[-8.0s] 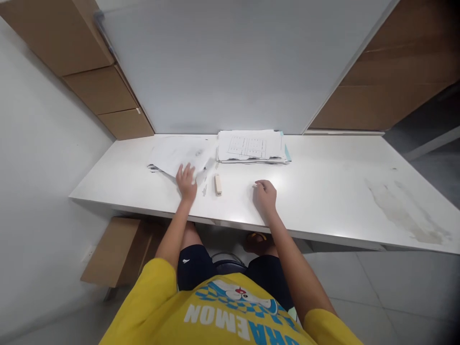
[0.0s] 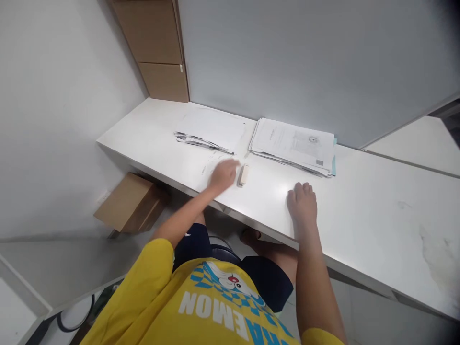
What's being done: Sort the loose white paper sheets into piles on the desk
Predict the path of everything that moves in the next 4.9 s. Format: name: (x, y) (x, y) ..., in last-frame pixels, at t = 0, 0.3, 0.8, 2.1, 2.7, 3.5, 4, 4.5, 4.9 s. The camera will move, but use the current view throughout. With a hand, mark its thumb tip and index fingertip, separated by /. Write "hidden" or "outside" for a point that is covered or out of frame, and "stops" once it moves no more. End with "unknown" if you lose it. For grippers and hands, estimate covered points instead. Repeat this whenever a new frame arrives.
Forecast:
blank white sheets with black edge marks: (210, 128) (210, 123) (204, 118) (207, 122) (203, 129) (213, 112) (184, 161) (237, 223) (262, 217)
left hand: (234, 167)/(241, 163) (222, 139)/(226, 133) (218, 132)/(216, 125) (197, 119)/(198, 130) (216, 150)/(216, 136) (201, 123)/(202, 119) (171, 174)/(171, 168) (204, 219)/(209, 218) (234, 229)/(234, 239)
right hand: (293, 190)/(294, 184) (292, 185)/(296, 177) (293, 183)/(298, 174) (292, 182)/(298, 174) (291, 181)/(295, 173) (292, 181)/(296, 174) (296, 193)/(289, 188) (224, 265)/(225, 256) (251, 240)/(243, 245)

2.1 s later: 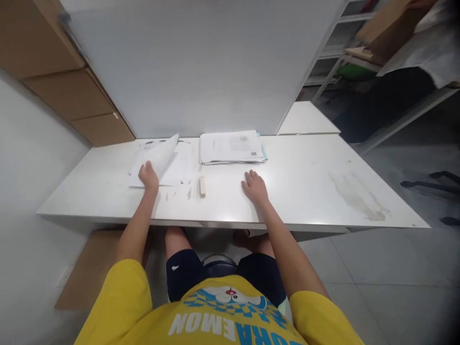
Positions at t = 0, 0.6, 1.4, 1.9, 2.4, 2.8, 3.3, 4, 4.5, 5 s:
blank white sheets with black edge marks: (155, 160) (156, 166) (157, 152) (145, 202) (212, 238) (226, 223) (228, 244) (240, 234) (231, 227) (223, 213)
left hand: (145, 161)/(150, 169) (175, 179)/(171, 167) (149, 163)/(150, 160) (135, 219)/(135, 214) (182, 250)/(189, 245) (212, 245)/(216, 255) (186, 250)/(189, 240) (207, 231)/(202, 222) (198, 227)/(195, 217) (191, 211)/(186, 201)
right hand: (244, 181)/(245, 173) (243, 181)/(244, 174) (243, 181)/(245, 173) (248, 189)/(244, 187) (213, 287)/(213, 277) (227, 249)/(225, 257) (228, 263)/(230, 280) (237, 250)/(241, 238) (232, 240)/(238, 227) (231, 227)/(230, 222)

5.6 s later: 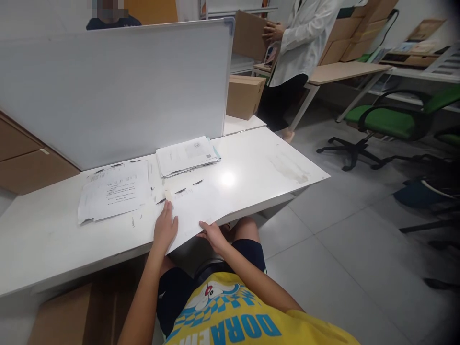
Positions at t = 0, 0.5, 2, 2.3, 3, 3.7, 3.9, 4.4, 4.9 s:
blank white sheets with black edge marks: (193, 212) (189, 213) hidden (183, 166) stops
left hand: (175, 215)/(172, 202) (176, 211)/(178, 206) (159, 215)/(164, 211) (161, 217)/(167, 214) (161, 215)/(166, 213) (159, 211)/(164, 210) (159, 212)/(164, 211) (160, 211)/(166, 210) (155, 208)/(150, 197)

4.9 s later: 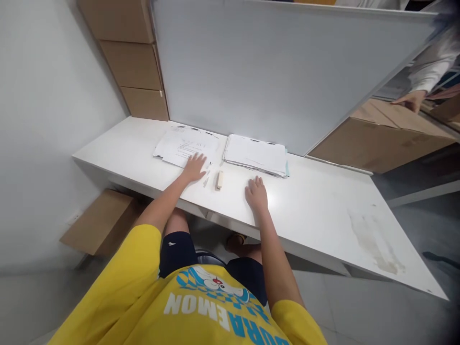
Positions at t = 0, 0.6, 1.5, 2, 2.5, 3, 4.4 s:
small white sheets with lines of text: (190, 149) (176, 147) (170, 150) (194, 196) (209, 202) (213, 205) (225, 204)
left hand: (204, 173)/(206, 162) (192, 164)/(179, 154) (172, 163)/(177, 158) (196, 223)/(201, 225) (203, 227)/(209, 234) (186, 225)/(187, 219) (201, 203)/(197, 212)
right hand: (247, 188)/(248, 181) (247, 186)/(249, 181) (248, 186)/(250, 181) (204, 220)/(200, 221) (223, 223)/(215, 227) (219, 225)/(220, 234) (244, 203)/(241, 200)

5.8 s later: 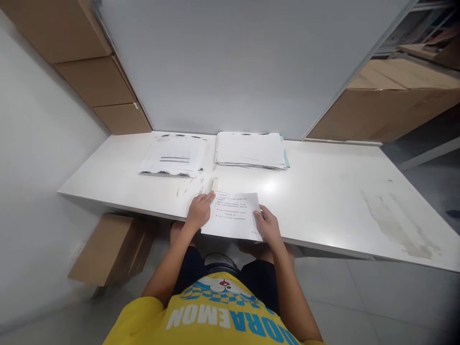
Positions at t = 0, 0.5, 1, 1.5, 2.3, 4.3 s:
small white sheets with lines of text: (232, 215) (235, 219) (237, 219) (237, 220) (237, 219) (242, 150)
left hand: (207, 205)/(217, 195) (210, 203)/(217, 195) (209, 202)/(217, 196) (209, 202)/(218, 197) (208, 204)/(217, 195) (194, 184)/(189, 171)
right hand: (256, 211)/(252, 207) (257, 213)/(253, 209) (259, 213)/(255, 209) (260, 214)/(256, 210) (261, 214)/(257, 210) (257, 177)/(252, 178)

